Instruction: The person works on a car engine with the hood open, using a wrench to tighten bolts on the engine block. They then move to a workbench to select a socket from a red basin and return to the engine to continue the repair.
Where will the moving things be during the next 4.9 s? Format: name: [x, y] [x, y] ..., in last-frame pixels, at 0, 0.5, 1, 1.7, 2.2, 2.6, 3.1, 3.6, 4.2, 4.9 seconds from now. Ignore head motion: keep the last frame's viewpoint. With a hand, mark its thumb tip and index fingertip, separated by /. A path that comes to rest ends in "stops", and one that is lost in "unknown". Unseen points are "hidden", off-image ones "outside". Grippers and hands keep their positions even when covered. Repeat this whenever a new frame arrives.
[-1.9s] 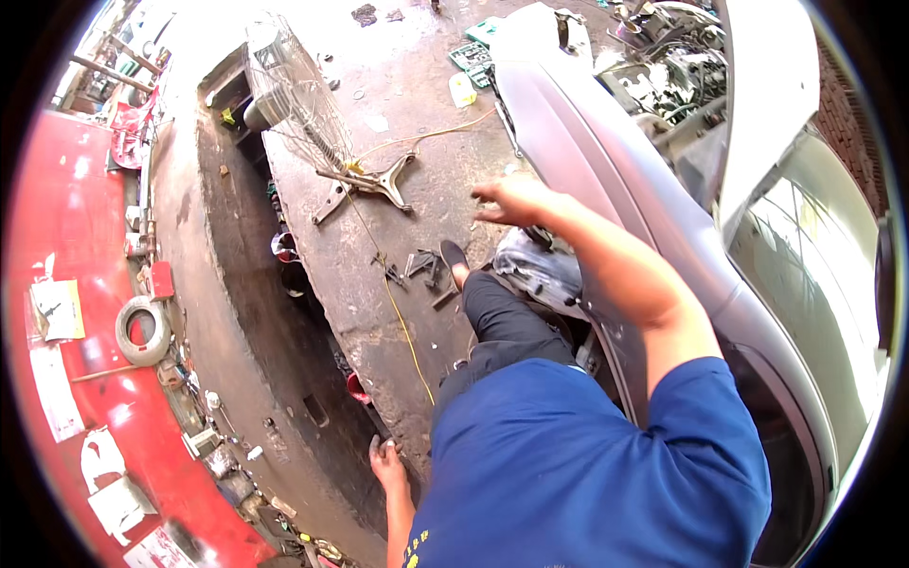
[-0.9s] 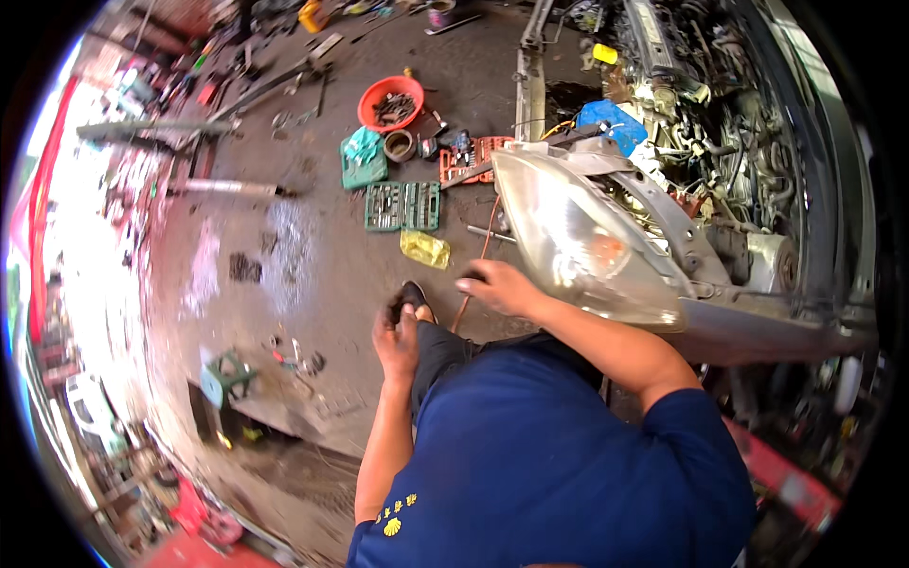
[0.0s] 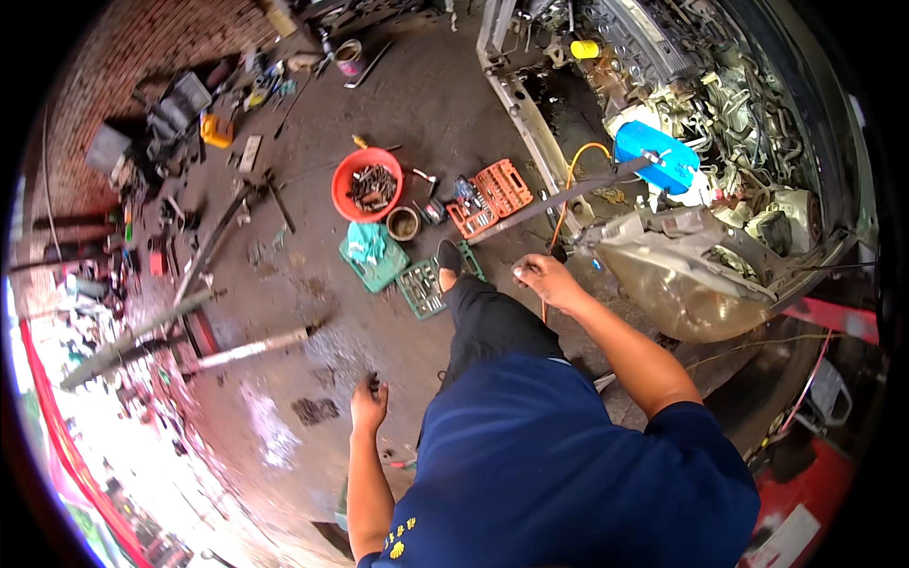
left hand: [384, 384]/[373, 374] [312, 284]/[311, 287] [388, 37]/[391, 33] outside outside outside outside outside outside outside
right hand: [517, 267]/[516, 271] [544, 184]/[549, 188] [559, 138]/[560, 145] [601, 48]/[593, 50] [601, 41]/[595, 32] [594, 41]/[586, 45] [624, 72]/[622, 74] [614, 66]/[610, 64] [612, 64]/[604, 61] [707, 95]/[702, 103]

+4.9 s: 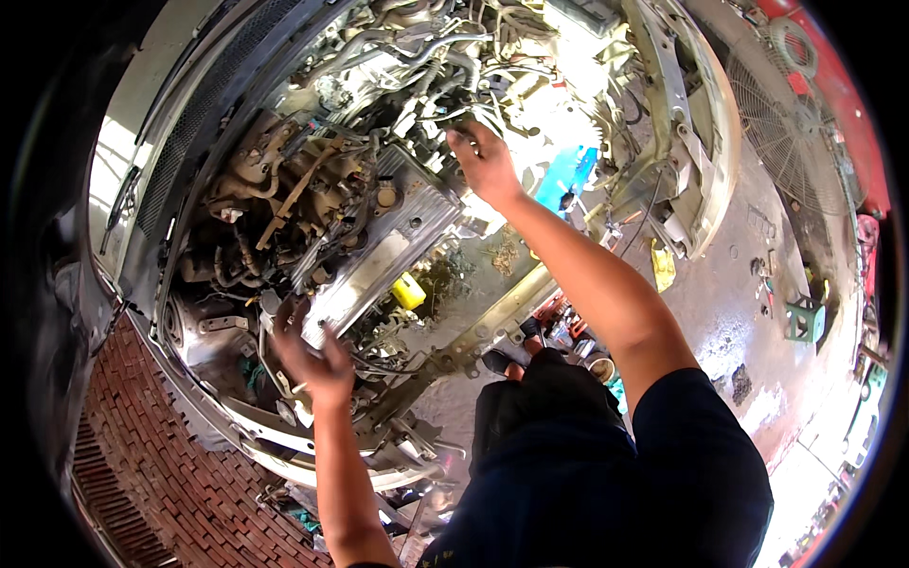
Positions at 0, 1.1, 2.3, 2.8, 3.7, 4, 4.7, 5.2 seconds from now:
black ignition coil wiring harness: [352, 206] [346, 119] [418, 159] [399, 153] [420, 160] [427, 162] [425, 155] [424, 152]
left hand: [323, 322]/[300, 302] [405, 286]/[422, 247] [406, 293]/[422, 247] [406, 293]/[422, 248] [404, 279]/[418, 246] [404, 280]/[421, 245] [407, 272]/[420, 245] [408, 273]/[420, 243]
right hand: [452, 135]/[457, 135] [330, 128]/[354, 120] [421, 165]/[405, 159] [402, 145]/[395, 123] [379, 162]/[396, 167] [390, 167]/[414, 171] [391, 156]/[414, 167] [395, 156]/[416, 165]

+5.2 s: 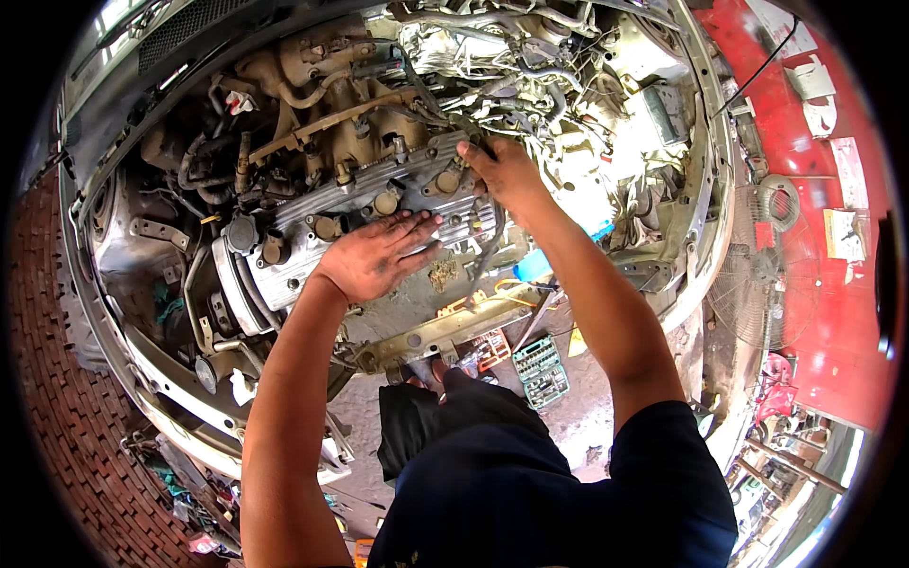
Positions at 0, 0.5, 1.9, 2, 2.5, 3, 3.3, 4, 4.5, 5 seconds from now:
black ignition coil wiring harness: [486, 156] [478, 152] [490, 160] [482, 161] [486, 192] [491, 182] [503, 175] [478, 174] [479, 173] [486, 173]
left hand: [406, 265]/[436, 241] [403, 269]/[437, 242] [404, 267]/[438, 244] [400, 273]/[440, 242] [397, 266]/[435, 239] [403, 264]/[440, 239] [403, 264]/[437, 240] [401, 265]/[438, 240] [415, 270]/[431, 213] [416, 266]/[432, 210]
right hand: [459, 145]/[467, 163] [464, 157]/[458, 131] [460, 165]/[474, 161] [461, 168]/[464, 149] [472, 188]/[481, 202] [474, 183]/[480, 199] [495, 187]/[509, 179] [461, 186]/[446, 148] [453, 180]/[463, 155] [464, 178]/[465, 151]

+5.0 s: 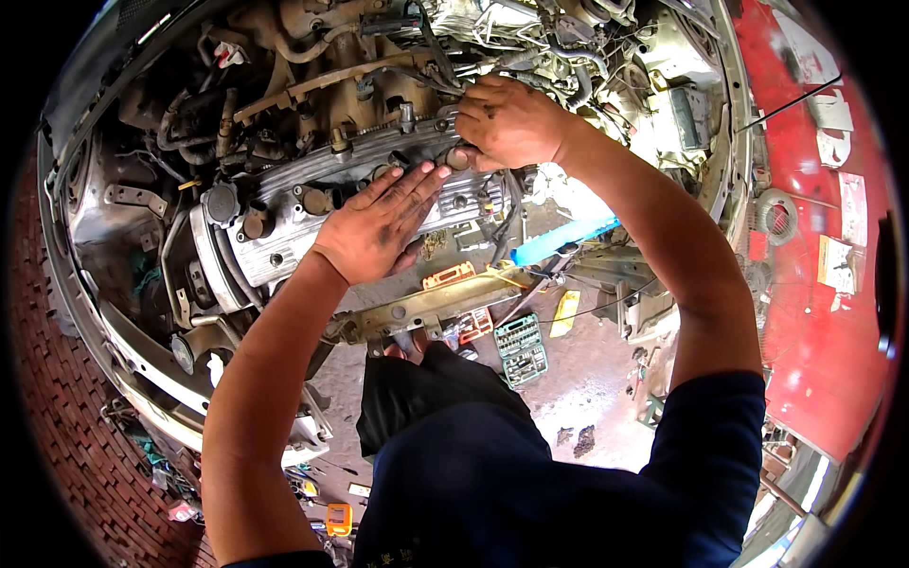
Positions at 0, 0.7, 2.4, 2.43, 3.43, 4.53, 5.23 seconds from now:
black ignition coil wiring harness: [497, 153] [493, 156] [491, 148] [510, 149] [357, 159] [355, 189] [354, 191]
left hand: [411, 246]/[434, 188] [406, 247]/[427, 191] [402, 241]/[423, 191] [403, 238]/[425, 190] [330, 201]/[342, 180] [317, 215]/[309, 181] [327, 214]/[317, 188]
right hand: [473, 156]/[477, 127] [454, 155]/[473, 126] [484, 168]/[500, 149] [493, 150]/[502, 139] [360, 165]/[357, 114] [358, 197]/[365, 172] [365, 196]/[359, 172]

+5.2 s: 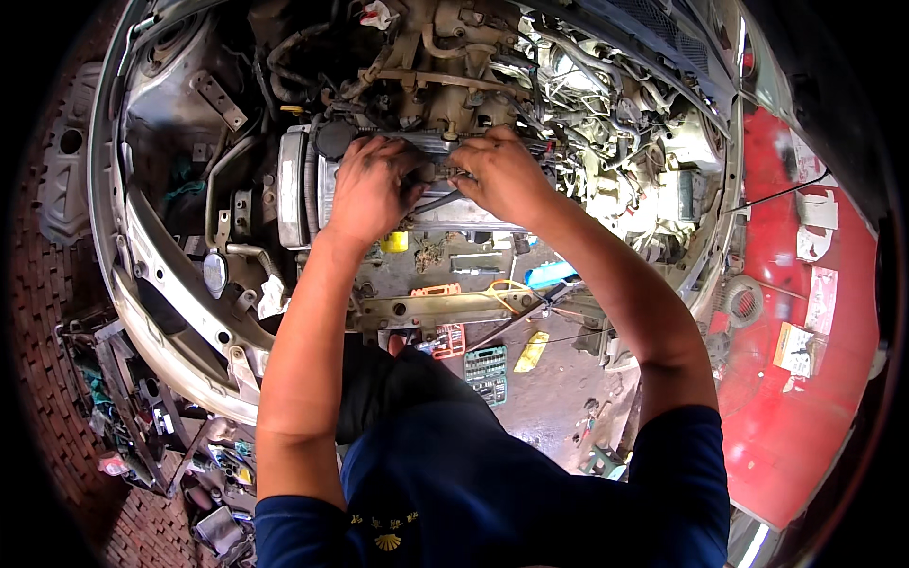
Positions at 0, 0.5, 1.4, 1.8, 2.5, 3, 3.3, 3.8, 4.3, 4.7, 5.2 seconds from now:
black ignition coil wiring harness: [447, 176] [446, 168] [421, 140] [416, 143] [412, 144] [409, 145] [417, 149] [472, 153] [478, 167] stops
left hand: [417, 186]/[418, 161] [413, 186]/[417, 161] [381, 236]/[360, 197] [381, 221]/[350, 170] [375, 231]/[353, 173] [381, 234]/[353, 173] [368, 225]/[349, 170] [450, 185]/[459, 142] [459, 184]/[460, 162] stops
right hand: [456, 183]/[456, 162] [451, 181]/[444, 150] [400, 147]/[411, 135] [390, 146]/[401, 138] [395, 152]/[400, 149] [389, 154]/[398, 153] [412, 139]/[420, 128] [496, 157]/[506, 131] [509, 166]/[515, 145] [506, 163]/[504, 151] [504, 162]/[504, 154]

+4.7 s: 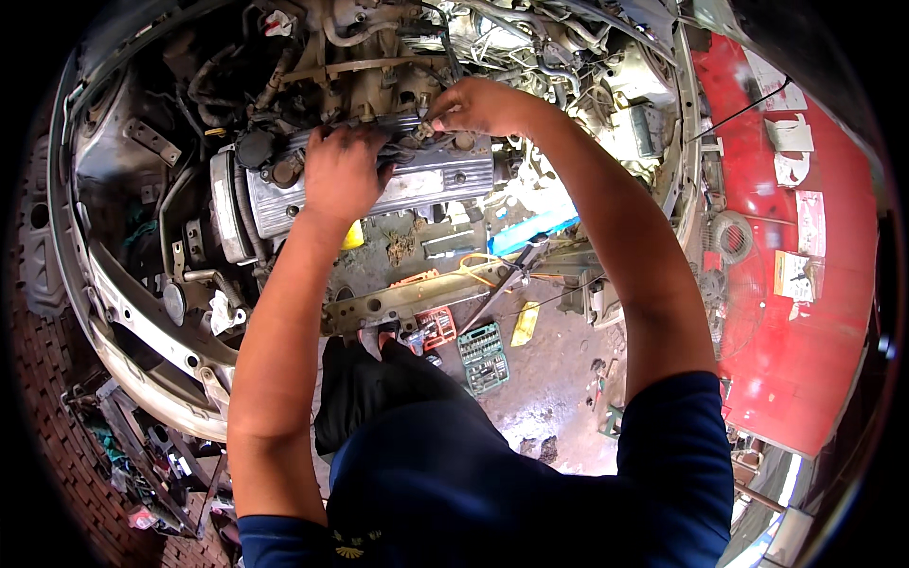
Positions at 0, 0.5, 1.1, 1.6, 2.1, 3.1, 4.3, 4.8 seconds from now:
black ignition coil wiring harness: [403, 138] [406, 142] [423, 125] [449, 116] [450, 113] [447, 113] [427, 122] [427, 123]
left hand: [387, 164]/[382, 135] [388, 159]/[378, 139] [407, 161]/[406, 113] [430, 129]/[426, 115] [428, 129]/[417, 117] [425, 114]/[411, 110] [464, 211]/[463, 153] [459, 214]/[460, 158]
right hand: [430, 132]/[429, 121] [429, 131]/[430, 124] [446, 88]/[447, 71] [483, 116]/[468, 100] [499, 88]/[489, 92] [474, 114]/[483, 135] [475, 119]/[482, 135] [471, 122]/[479, 133]

